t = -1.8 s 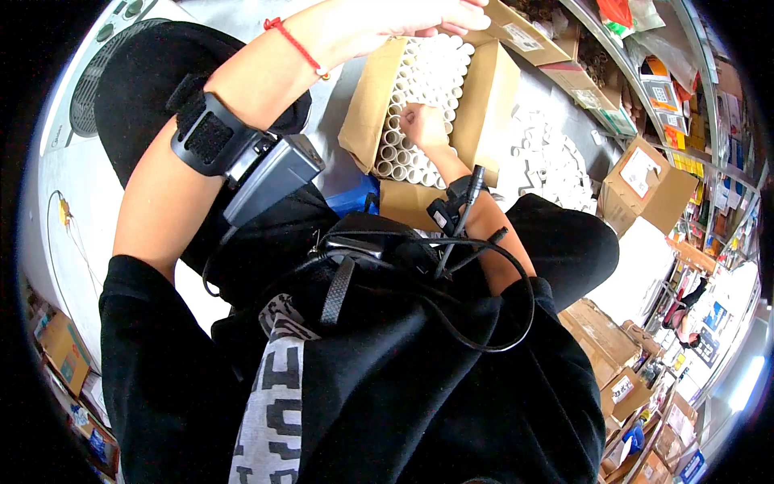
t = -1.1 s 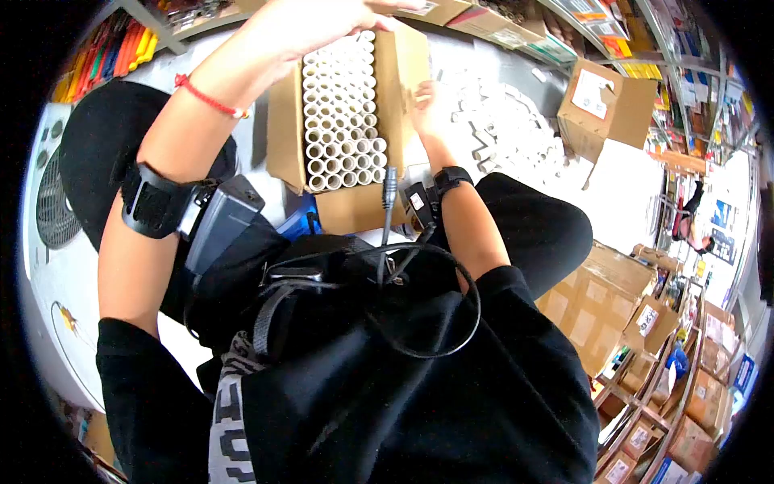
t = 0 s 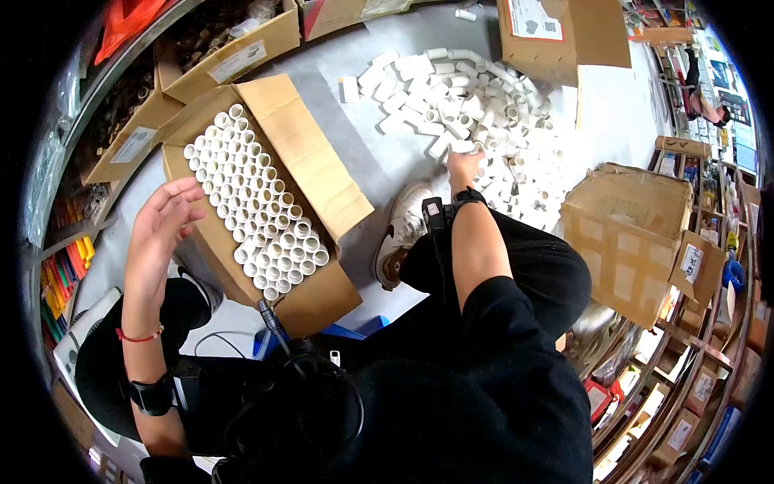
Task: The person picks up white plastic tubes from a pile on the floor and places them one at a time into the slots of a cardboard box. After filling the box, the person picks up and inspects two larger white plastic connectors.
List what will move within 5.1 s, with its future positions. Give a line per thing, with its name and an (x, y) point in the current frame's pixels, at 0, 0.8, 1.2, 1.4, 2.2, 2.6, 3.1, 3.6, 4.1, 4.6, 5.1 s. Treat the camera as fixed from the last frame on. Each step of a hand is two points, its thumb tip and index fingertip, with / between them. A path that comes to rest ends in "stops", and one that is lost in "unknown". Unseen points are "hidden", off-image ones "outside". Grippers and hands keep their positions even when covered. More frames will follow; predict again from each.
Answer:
white plastic tube: (462, 146) (459, 77) (232, 237) (242, 246) (259, 247) (264, 240) (260, 244) hidden hidden hidden hidden
left hand: (186, 202)/(195, 183) (163, 196)/(181, 172) (97, 252)/(108, 212) (81, 277)/(92, 234) (72, 357)/(76, 314) (75, 353)/(78, 302) (83, 321)/(88, 274) (97, 291)/(109, 237) (175, 267)/(174, 219) (210, 222)/(211, 187) (227, 215)/(226, 187)
right hand: (453, 151)/(480, 151) (447, 80)/(461, 88) (243, 230)/(234, 223) (252, 245)/(242, 240) (261, 254)/(250, 241) (267, 249)/(258, 232) (268, 255)/(255, 235) (278, 206)/(279, 197) (462, 196)/(473, 183) (466, 191)/(474, 178) (452, 186)/(469, 175)

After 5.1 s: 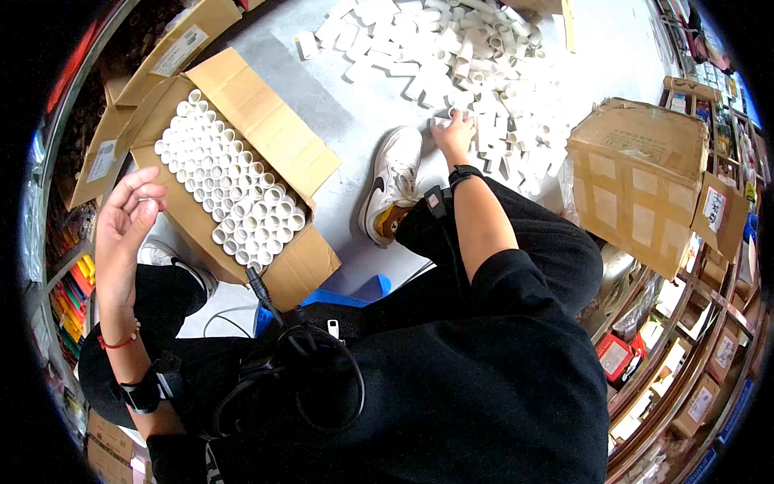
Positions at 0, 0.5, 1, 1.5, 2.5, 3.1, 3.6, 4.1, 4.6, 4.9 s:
pair of white plastic tubes: (450, 119) (434, 98) (242, 198) (243, 213) (244, 190) (257, 188) (242, 201) (243, 200) (225, 204) hidden
left hand: (155, 202)/(158, 174) (117, 233)/(118, 191) (57, 352)/(43, 304) unknown
right hand: (436, 126)/(455, 113) (423, 102)/(446, 99) (261, 207)/(242, 183) (257, 222)/(235, 210) (248, 184)/(228, 179) (253, 181)/(254, 178) (239, 200)/(240, 193) (241, 197)/(245, 194) (227, 201)/(232, 193) (210, 128)/(207, 124)

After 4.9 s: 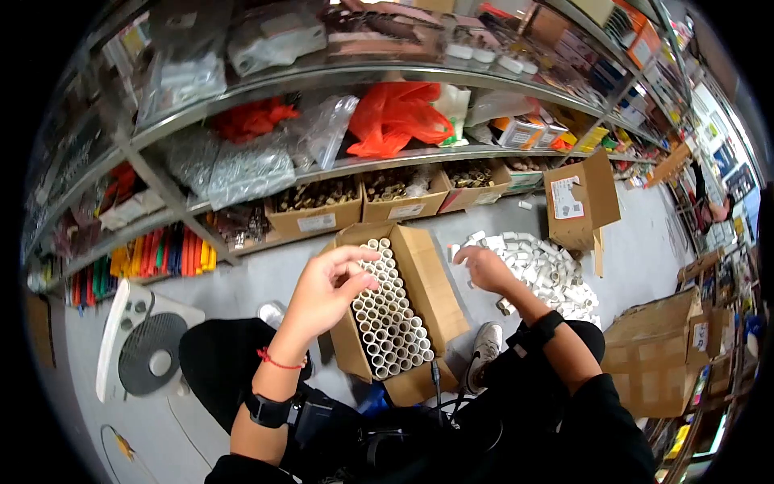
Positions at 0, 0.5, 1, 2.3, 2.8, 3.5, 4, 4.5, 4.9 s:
pair of white plastic tubes: hidden hidden hidden (515, 300) (512, 298) (507, 302) (470, 260) (371, 320) (369, 322)
left hand: (371, 274)/(378, 257) (375, 269)/(376, 254) (389, 260)/(387, 246) (370, 254)/(373, 247) (367, 260)/(368, 254) (381, 261)/(379, 256) (380, 257)/(382, 242) (343, 265)/(350, 252) (314, 276)/(326, 260)
right hand: (467, 268)/(463, 265) (512, 260)/(510, 251) (557, 244)/(557, 237) (510, 305)/(526, 297) (509, 293)/(523, 298) (500, 312)/(512, 306) (476, 261)/(474, 264) (369, 320)/(378, 316) (362, 325)/(370, 320)

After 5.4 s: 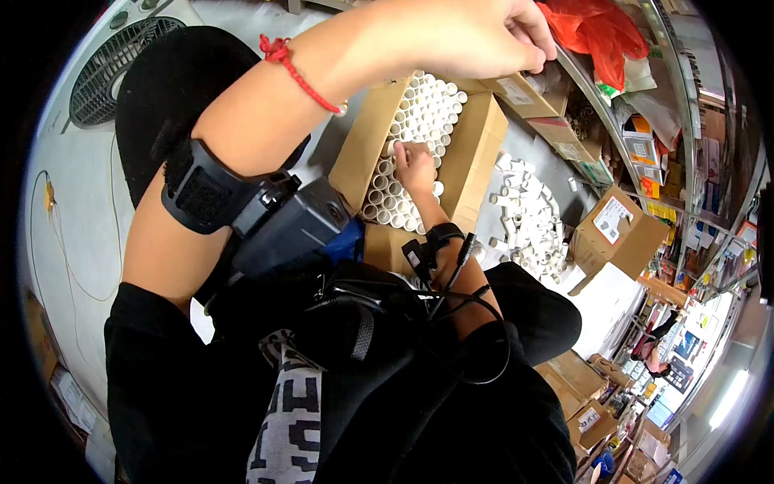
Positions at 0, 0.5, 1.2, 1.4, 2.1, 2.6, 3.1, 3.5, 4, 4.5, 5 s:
left hand: (549, 60)/(550, 56) (542, 58)/(543, 55) (531, 42)/(529, 44) (514, 33)/(517, 39) (504, 33)/(507, 36) (511, 39)/(513, 42) (509, 46)/(509, 41) (512, 54)/(514, 48) (507, 103)/(521, 97) (509, 113)/(509, 106) (512, 118)/(513, 110)
right hand: (398, 145)/(403, 145) (408, 144)/(409, 144) (407, 145)/(417, 135) (408, 141)/(420, 134) (391, 155)/(393, 138) (395, 159)/(392, 143) (396, 150)/(394, 145) (409, 142)/(414, 137) (498, 226)/(505, 223) (503, 244)/(514, 249) (503, 238)/(504, 240)

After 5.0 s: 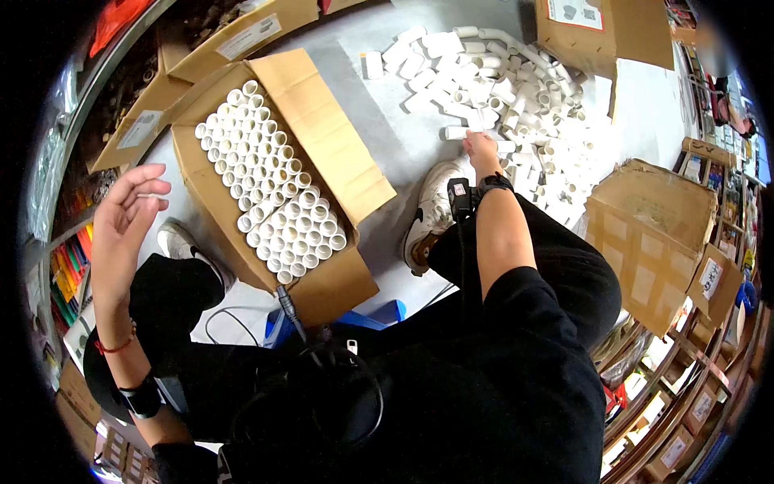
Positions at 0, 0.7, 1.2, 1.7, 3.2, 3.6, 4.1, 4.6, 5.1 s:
pair of white plastic tubes: (460, 132) (382, 94) (264, 213) (272, 213) (271, 199) hidden hidden hidden hidden
pair of white plastic tubes: hidden hidden hidden hidden hidden hidden (467, 139) (462, 144) (448, 121)
left hand: (155, 201)/(161, 170) (104, 292)/(102, 244) (93, 357)/(83, 320) (92, 369)/(82, 331) (93, 366)/(83, 329) (100, 326)/(91, 285) (134, 250)/(138, 222) (158, 216)/(167, 189) (157, 216)/(167, 188)
right hand: (466, 130)/(471, 131) (397, 105)/(394, 98) (267, 213)/(263, 208) (271, 217)/(268, 213) (271, 203)/(272, 198) (357, 128)/(367, 123) (467, 141)/(469, 147) (461, 138)/(459, 143) (452, 125)/(453, 125)

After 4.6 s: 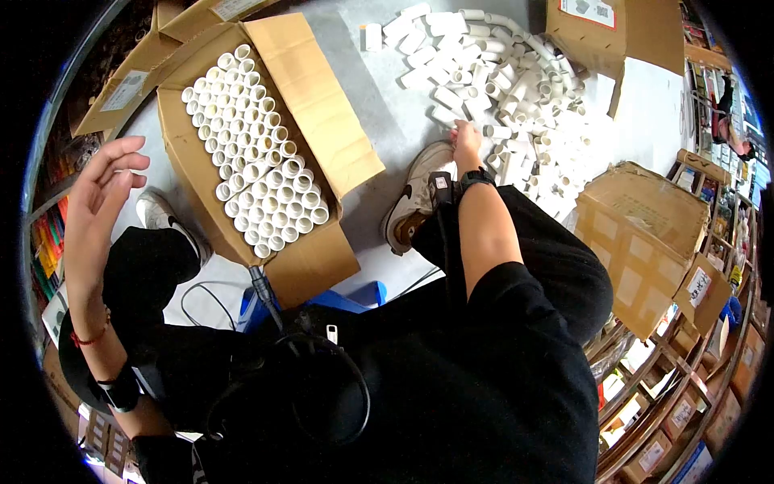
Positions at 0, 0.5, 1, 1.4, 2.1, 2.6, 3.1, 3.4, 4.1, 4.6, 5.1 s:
pair of white plastic tubes: (457, 125) (444, 101) (286, 102) (253, 161) (260, 163) (264, 167) (244, 175) (247, 175) hidden hidden hidden
left hand: (128, 174)/(141, 145) (125, 173)/(140, 143) (80, 237)/(90, 185) (57, 334)/(50, 284) unknown
right hand: (457, 119)/(455, 123) (448, 105)/(449, 105) (294, 99)/(299, 96) (257, 164)/(257, 147) (264, 173)/(263, 161) (276, 167)/(267, 153) (247, 187)/(237, 166) (248, 184)/(241, 169) (378, 101)/(388, 88) (414, 77)/(427, 67) (409, 78)/(433, 71)

